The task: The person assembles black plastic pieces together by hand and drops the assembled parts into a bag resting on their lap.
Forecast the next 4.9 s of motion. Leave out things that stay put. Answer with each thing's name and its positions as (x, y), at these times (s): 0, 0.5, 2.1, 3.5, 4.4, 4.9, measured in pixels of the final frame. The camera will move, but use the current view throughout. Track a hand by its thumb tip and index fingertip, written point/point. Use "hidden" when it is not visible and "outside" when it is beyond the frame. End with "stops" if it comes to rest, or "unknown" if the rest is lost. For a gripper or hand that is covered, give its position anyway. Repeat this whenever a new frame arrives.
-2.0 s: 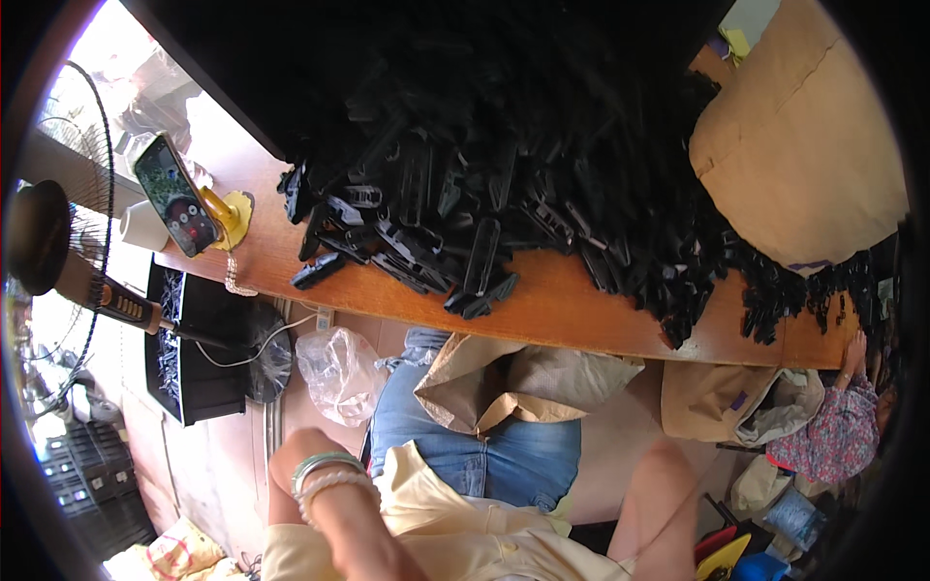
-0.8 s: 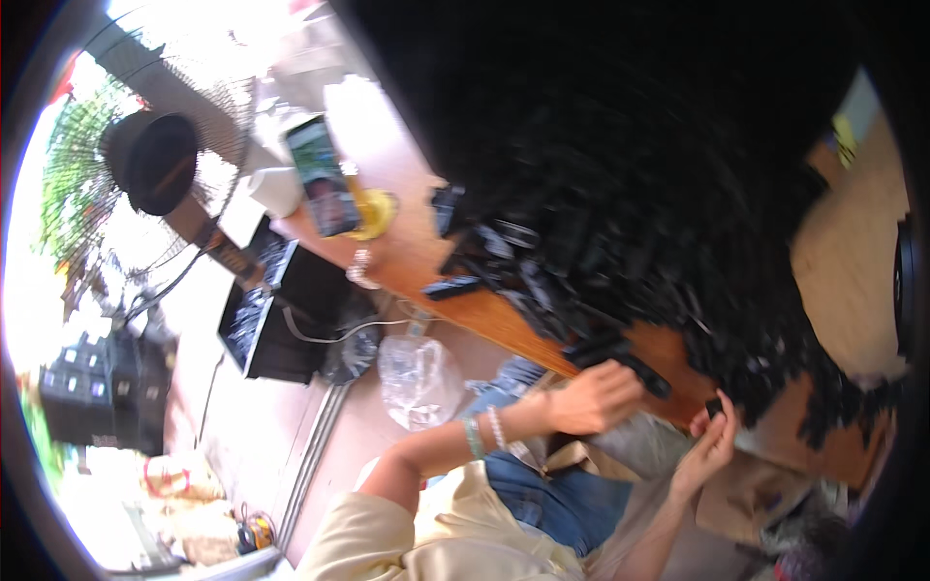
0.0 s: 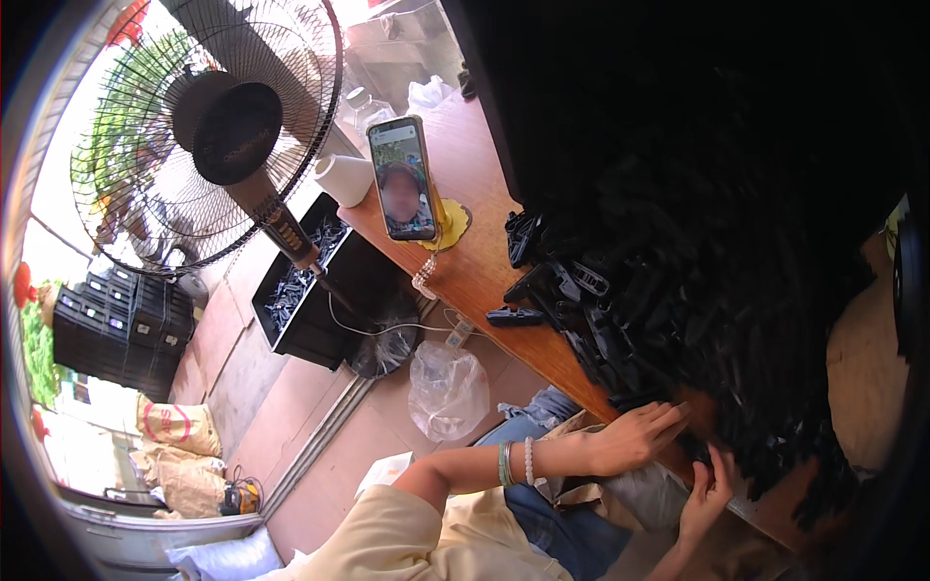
small black plastic insert: (706, 459) (689, 467) hidden hidden hidden hidden
black plastic clip body: hidden hidden (669, 415) (660, 444) hidden hidden
small black plastic insert: hidden hidden (727, 452) (670, 455) hidden hidden
black plastic clip body: hidden hidden hidden (630, 382) (674, 449) (676, 445)
small black plastic insert: hidden hidden hidden hidden (710, 470) (693, 460)
left hand: (658, 449)/(686, 417) (649, 441)/(675, 425) (652, 422)/(672, 407) (648, 453)/(669, 434) (665, 443)/(683, 430) (655, 440)/(672, 426)
right hand: (701, 463)/(708, 446) (681, 472)/(696, 454) (715, 467)/(733, 451) (654, 467)/(673, 449) (703, 473)/(718, 459) (684, 469)/(702, 450)

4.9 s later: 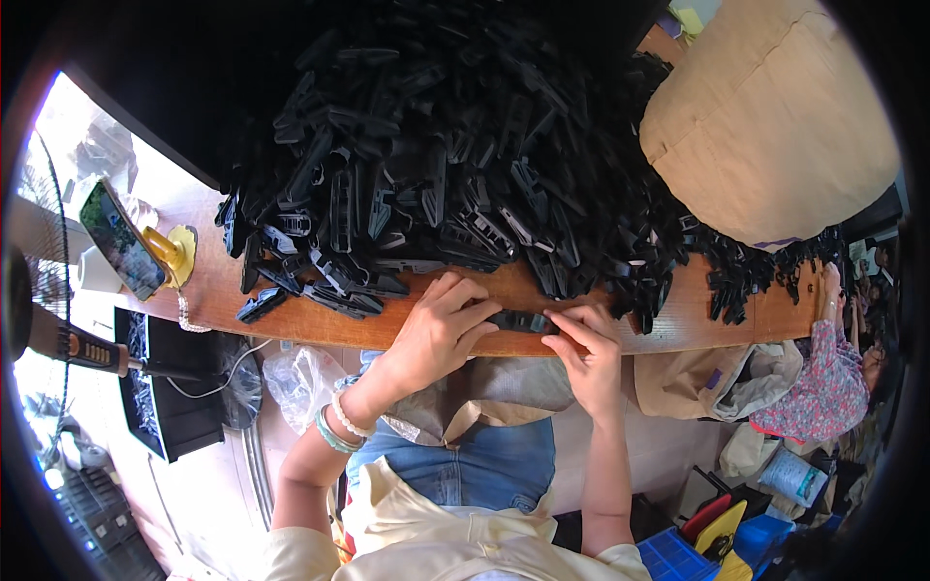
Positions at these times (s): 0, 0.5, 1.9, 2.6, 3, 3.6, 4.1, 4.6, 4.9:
black plastic clip body: (514, 321) (508, 358) hidden hidden hidden hidden hidden hidden hidden
small black plastic insert: (546, 324) (520, 360) hidden hidden hidden hidden hidden hidden hidden
black plastic clip body: hidden hidden (519, 343) (519, 335) (504, 355) hidden hidden hidden hidden
small black plastic insert: hidden hidden (580, 288) (553, 339) (523, 359) hidden hidden hidden hidden
black plastic clip body: hidden hidden hidden hidden hidden (503, 308) (515, 328) (515, 333) (508, 339)
small black plastic insert: hidden hidden hidden hidden hidden (566, 317) (553, 314) (545, 337) (525, 342)
left hand: (488, 329)/(495, 306) (498, 346)/(503, 312) (496, 349)/(498, 327) (495, 344)/(500, 323) (505, 353)/(512, 329) (502, 325)/(496, 299) (494, 339)/(499, 315) (496, 344)/(502, 321) (497, 350)/(506, 329)
right hand: (544, 337)/(549, 309) (526, 365)/(525, 340) (570, 291)/(584, 261) (546, 354)/(553, 328) (533, 366)/(526, 344) (559, 329)/(568, 308) (554, 329)/(565, 309) (544, 350)/(548, 327) (532, 349)/(529, 333)

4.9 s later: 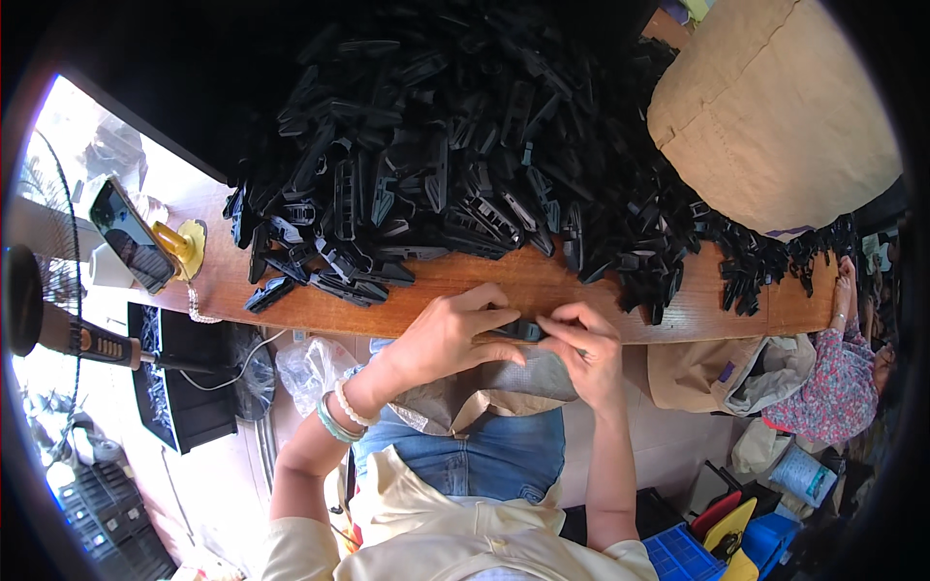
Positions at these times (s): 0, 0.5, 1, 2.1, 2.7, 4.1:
black plastic clip body: hidden (483, 266) (477, 279) (509, 319) (489, 385) hidden
small black plastic insert: hidden (592, 286) (596, 302) (538, 327) hidden hidden
black plastic clip body: hidden hidden (422, 273) (422, 273) (425, 270) (495, 320)
small black plastic insert: hidden hidden (569, 286) (569, 286) (569, 286) (516, 323)
left hand: (504, 340)/(514, 318) (487, 300)/(495, 278) (491, 330)/(485, 309) (476, 323)/(481, 297) (438, 305)/(451, 265) (485, 329)/(491, 308)
right hand: (540, 340)/(537, 323) (579, 282)/(598, 253) (590, 312)/(602, 290) (532, 338)/(538, 311) (544, 355)/(543, 333) (518, 333)/(521, 309)

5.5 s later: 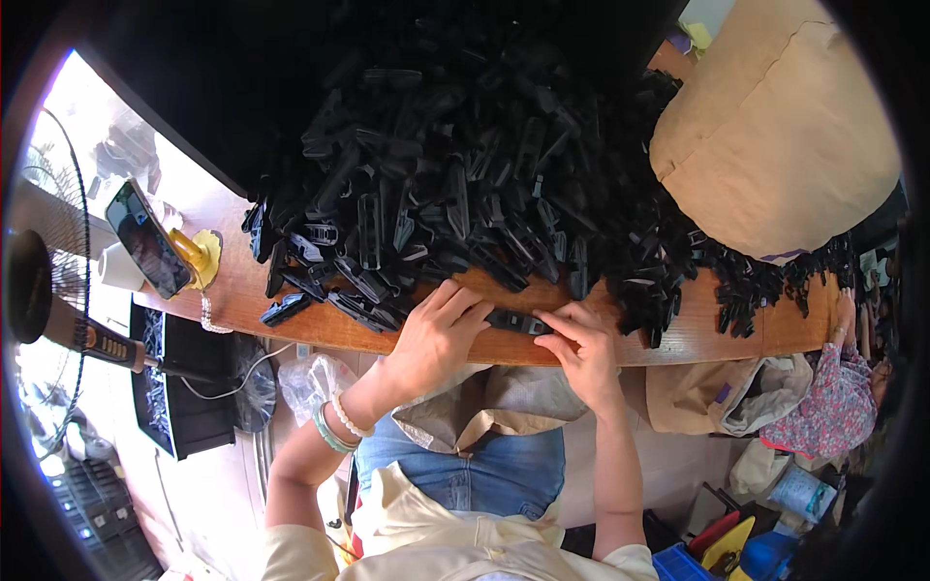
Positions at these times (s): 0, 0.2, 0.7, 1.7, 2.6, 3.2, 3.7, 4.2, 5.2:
black plastic clip body: hidden hidden (549, 264) (520, 305) (507, 337) hidden hidden hidden hidden
small black plastic insert: hidden hidden hidden (565, 355) (528, 341) hidden hidden hidden hidden
black plastic clip body: hidden hidden hidden hidden hidden (494, 310) (514, 331) (508, 334) hidden
small black plastic insert: hidden hidden hidden hidden (561, 298) (557, 306) (563, 334) (539, 338) hidden
left hand: (479, 327)/(487, 305) (483, 337)/(495, 316) (536, 309)/(562, 274) (489, 331)/(496, 308) (486, 342)/(494, 322) (493, 345)/(495, 330) (500, 351)/(503, 323) (486, 345)/(493, 323) (509, 336)/(515, 325)
right hand: (535, 339)/(536, 310) (525, 344)/(527, 317) (629, 347)/(638, 327) (564, 365)/(565, 346) (527, 348)/(527, 325) (549, 320)/(556, 308) (559, 347)/(569, 324) (534, 350)/(537, 324) (582, 324)/(592, 313)

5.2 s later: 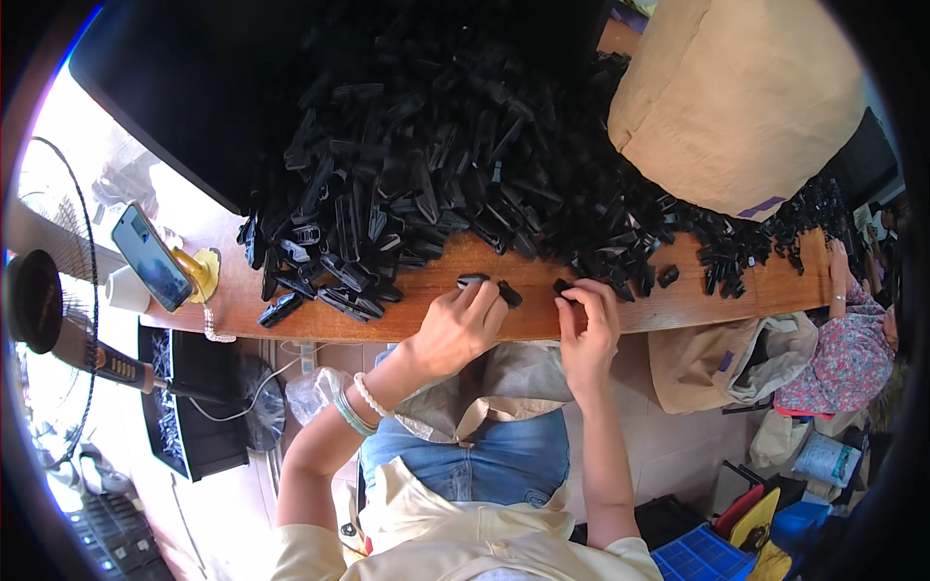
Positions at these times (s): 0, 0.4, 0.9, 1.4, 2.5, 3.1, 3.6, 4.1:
clear plastic bag: (312, 395) (312, 395) (312, 395) (312, 395) (312, 395) (328, 402) (347, 410) (340, 419)
black plastic clip body: (490, 288) (489, 306) (489, 307) hidden hidden hidden hidden hidden
small black plastic insert: (564, 289) (552, 301) (509, 308) hidden hidden hidden hidden hidden
left hand: (490, 317)/(494, 305) (473, 312)/(469, 288) (480, 317)/(478, 297) (481, 248)/(485, 236) (507, 445)/(510, 433) (347, 419)/(335, 414) (402, 426)/(392, 418) (385, 439)/(375, 434)
right hand: (560, 299)/(567, 285) (548, 312)/(558, 293) (507, 321)/(507, 298) (624, 328)/(627, 310) (451, 408)/(449, 403) (384, 435)/(384, 432) (381, 445)/(383, 440) (366, 444)/(368, 438)

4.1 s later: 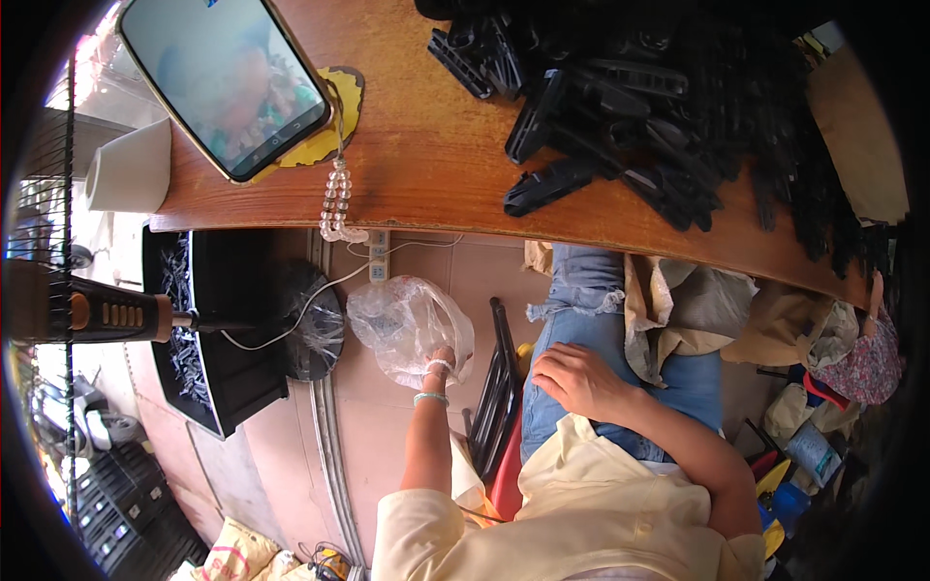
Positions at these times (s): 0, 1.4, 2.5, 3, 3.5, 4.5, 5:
brown paper sack: (683, 308) (705, 309) (648, 293) (672, 301) (746, 316) stops
clear plastic bag: (410, 330) (429, 319) stops
black plastic clip body: (759, 203) (759, 203) (759, 203) (759, 203) (759, 203) (759, 203) (747, 221)
left hand: (466, 356)/(450, 348) (623, 362)/(591, 351) (633, 303)/(626, 293) (624, 359)/(619, 353) (502, 319)/(506, 287) (591, 362)/(585, 361) (717, 212)/(739, 192)
right hand: (534, 382)/(540, 375) (687, 316)/(695, 299) (681, 343)/(682, 319) (681, 392)/(679, 384) (555, 317)/(544, 296) (628, 362)/(619, 352) (786, 243)/(794, 239)

